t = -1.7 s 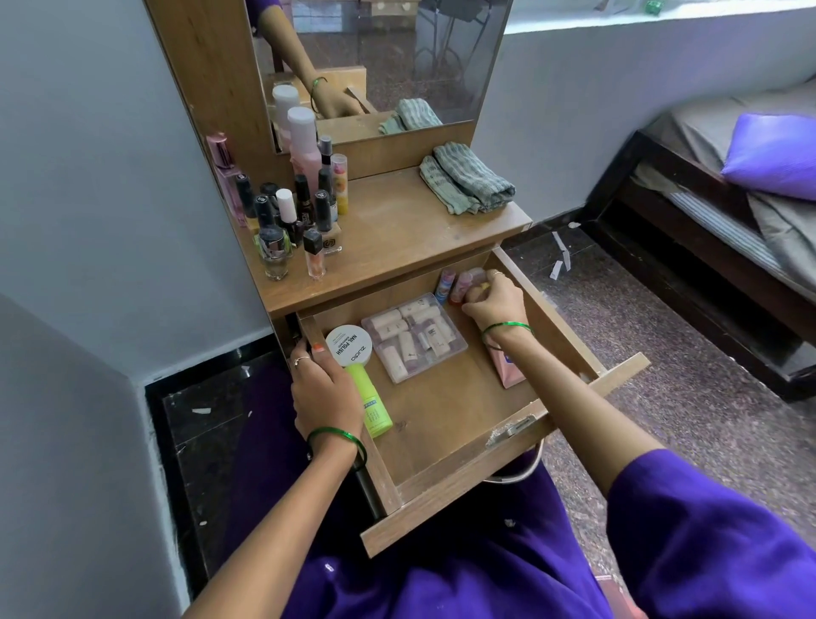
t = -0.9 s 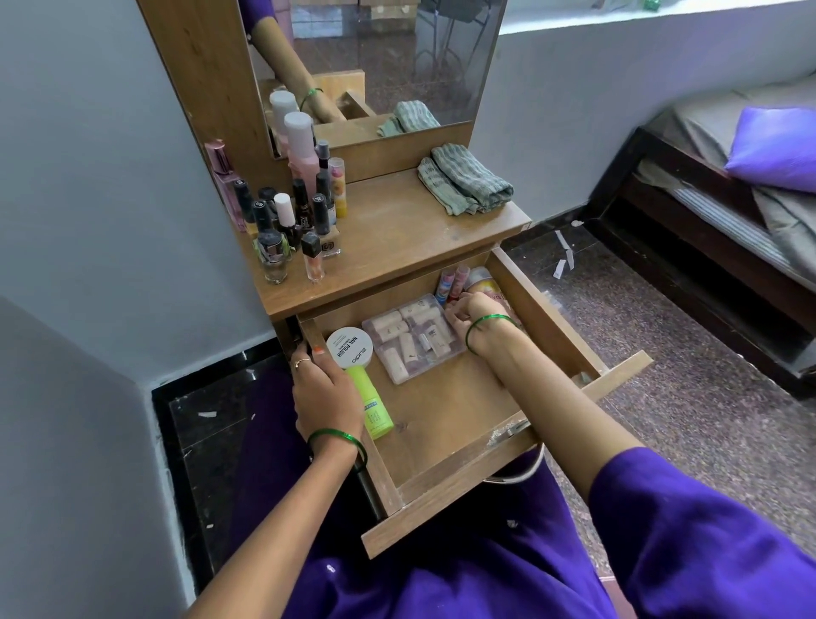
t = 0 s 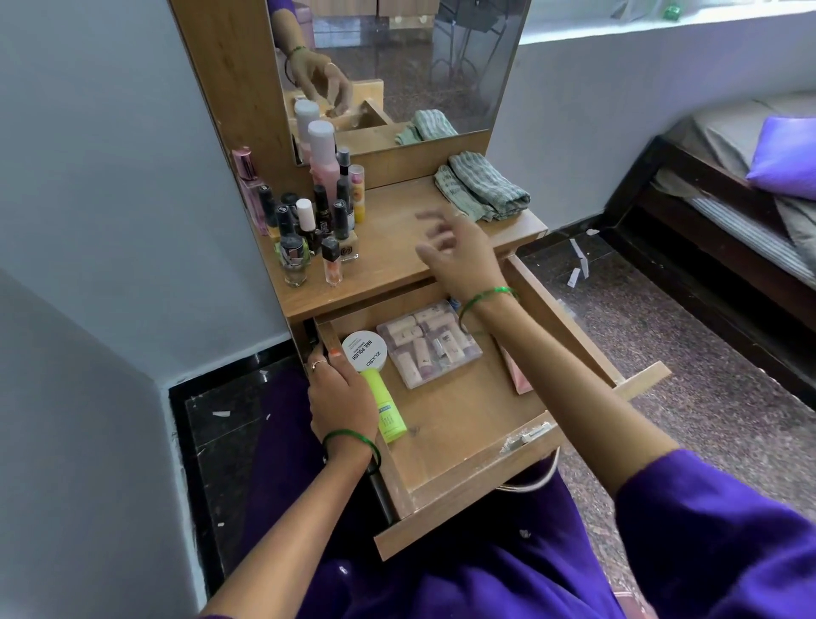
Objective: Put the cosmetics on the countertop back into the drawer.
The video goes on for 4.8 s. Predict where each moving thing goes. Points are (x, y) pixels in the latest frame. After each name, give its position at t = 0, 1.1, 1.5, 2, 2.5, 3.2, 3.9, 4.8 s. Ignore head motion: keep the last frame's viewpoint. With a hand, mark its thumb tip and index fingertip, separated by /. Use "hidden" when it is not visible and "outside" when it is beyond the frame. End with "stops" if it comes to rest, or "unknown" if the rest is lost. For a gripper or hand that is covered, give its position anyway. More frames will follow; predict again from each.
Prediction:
yellow and pink lip balm tube: (358, 194) (471, 238) (484, 302) (468, 301) (466, 299) stops
slim peach bottle with black cap: (331, 262) (331, 262) (331, 262) (331, 262) (331, 262) (331, 262) (357, 267) (484, 298)
left hand: (329, 354)/(332, 355) (327, 353)/(327, 349) (335, 351)/(331, 352) (333, 350)/(329, 349) (332, 350)/(326, 350) (345, 349)/(336, 356) stops
right hand: (424, 246)/(414, 216) (482, 229)/(485, 211) (490, 302)/(491, 294) (472, 304)/(475, 287) (467, 307)/(475, 288) (362, 263)/(360, 233) (346, 271)/(356, 259) (488, 303)/(488, 294)

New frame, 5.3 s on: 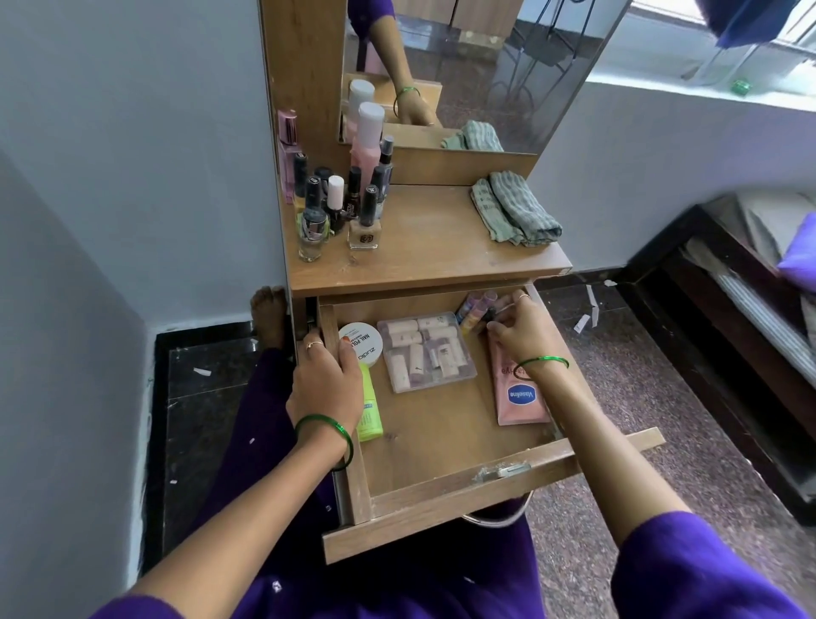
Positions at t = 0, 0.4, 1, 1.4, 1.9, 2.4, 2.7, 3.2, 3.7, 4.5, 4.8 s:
square beige nail polish with black cap: (366, 221) (366, 221) (366, 225) (376, 229) (410, 352) (387, 370) stops
right hand: (497, 328)/(499, 312) (510, 308)/(513, 296) (356, 195)/(355, 168) (395, 218)/(383, 218) (410, 348)/(417, 349) (383, 364)/(396, 356) (383, 361)/(390, 351) (379, 358)/(392, 352) (380, 319)/(404, 335) (321, 187)/(301, 184) (333, 166)/(310, 158)

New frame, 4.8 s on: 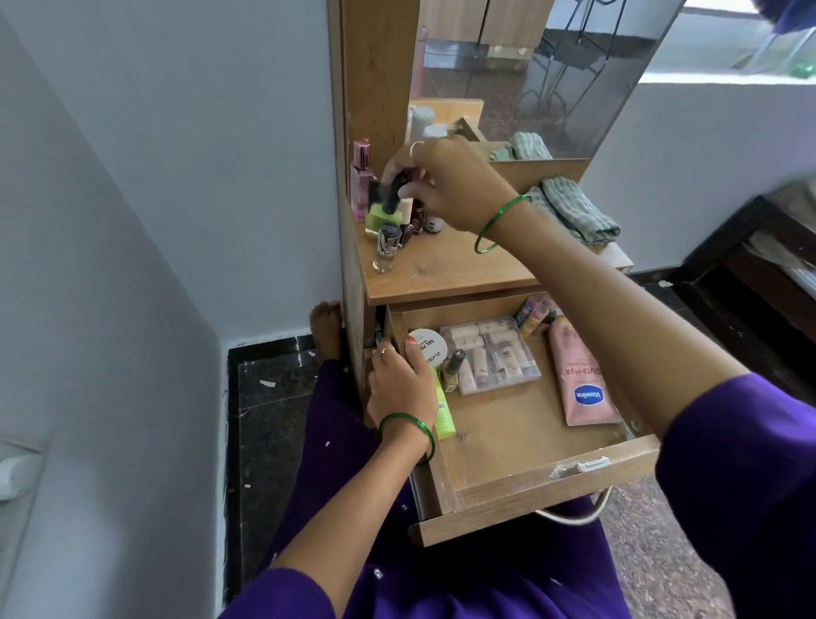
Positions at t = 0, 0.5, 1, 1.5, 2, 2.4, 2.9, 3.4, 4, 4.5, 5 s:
green nail polish with black cap: (385, 213) (498, 300) (472, 396) (463, 396) stops
orange nail polish with black cap: (374, 194) (374, 194) (374, 194) (374, 194) (374, 194) (374, 194) (374, 194) (374, 213) (378, 185) (503, 354) (492, 395)
right hand: (410, 185)/(390, 179) (532, 286)/(523, 272) (485, 387)/(478, 375) (469, 386)/(470, 374) (469, 387)/(469, 378) (460, 390)/(463, 367) (434, 209)/(433, 200) (385, 178)/(373, 167) (403, 166)/(388, 155) (530, 346)/(517, 332) (498, 390)/(508, 381)

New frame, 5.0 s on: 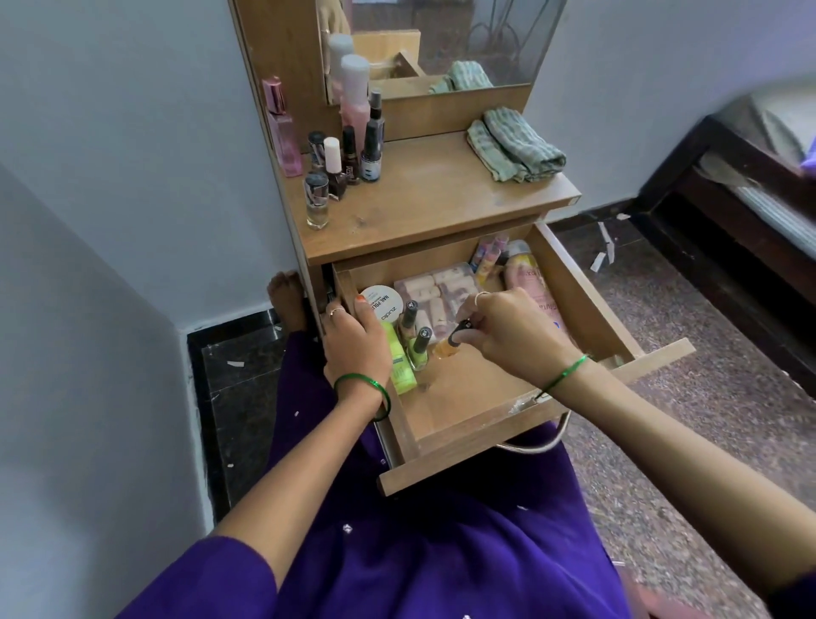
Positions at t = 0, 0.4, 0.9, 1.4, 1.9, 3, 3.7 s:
pink bottle with white cap: (354, 103) (354, 103) (354, 103) (354, 103) (354, 103) (435, 97) (474, 388)
right hand: (453, 336)/(463, 326) (440, 337)/(450, 330) (443, 336)/(449, 327) (441, 336)/(451, 327) (384, 129)/(388, 99) (461, 67)/(485, 47) (491, 364)/(497, 347)

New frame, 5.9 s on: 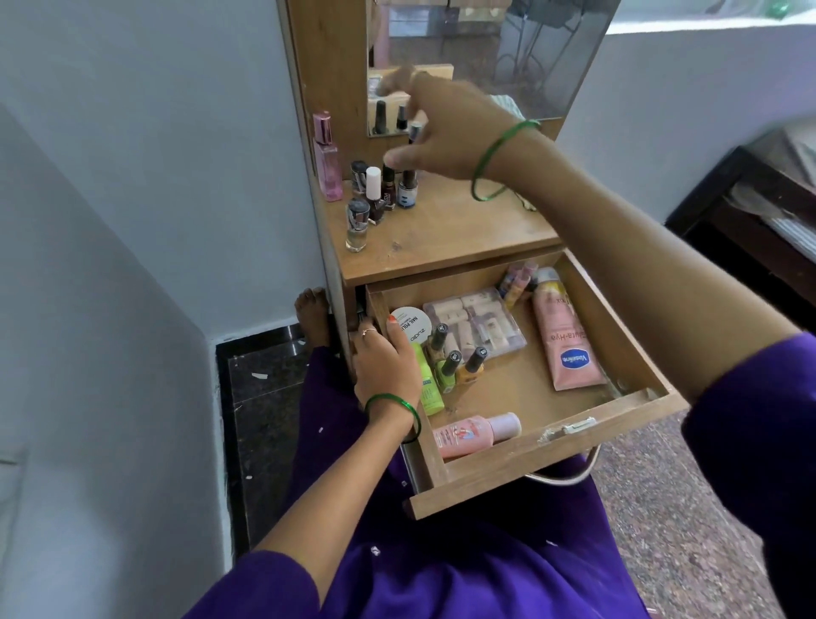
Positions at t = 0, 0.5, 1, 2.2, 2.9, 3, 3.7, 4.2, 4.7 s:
pink perfume bottle with metallic cap: (328, 157) (325, 157) (335, 102) (558, 390) (550, 405) (550, 405) (546, 410) stops
right hand: (379, 157)/(377, 94) (329, 129)/(319, 99) (355, 83)/(349, 69) (583, 383)/(575, 366) (577, 397)/(574, 394) (576, 398)/(569, 393) (577, 385)/(575, 388) (466, 237)/(465, 229) (351, 232)/(357, 208)

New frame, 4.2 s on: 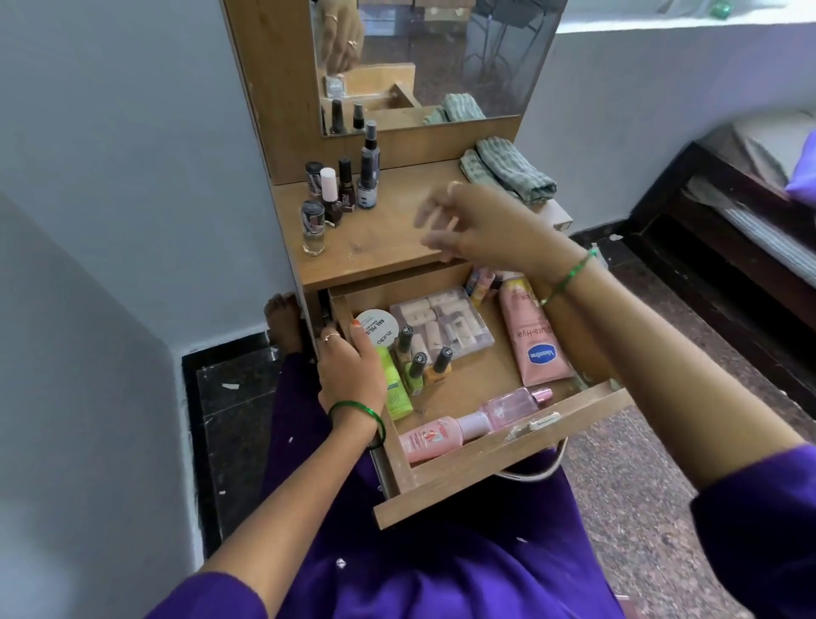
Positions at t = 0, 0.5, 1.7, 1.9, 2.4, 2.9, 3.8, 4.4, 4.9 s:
clear nail polish with patterned cap: (314, 227) (314, 230) (497, 297) (497, 296) (497, 301) stops
clear nail polish with patterned cap: (315, 180) (315, 180) (315, 180) (315, 180) (315, 180) (315, 180) (314, 189) (313, 195) (382, 128)
right hand: (422, 239)/(422, 230) (306, 236)/(312, 211) (490, 307)/(507, 291) (489, 304)/(501, 287) (490, 308)/(512, 296) (502, 275)/(502, 268) (303, 170)/(292, 158) (320, 160)/(300, 154) (393, 122)/(383, 110)

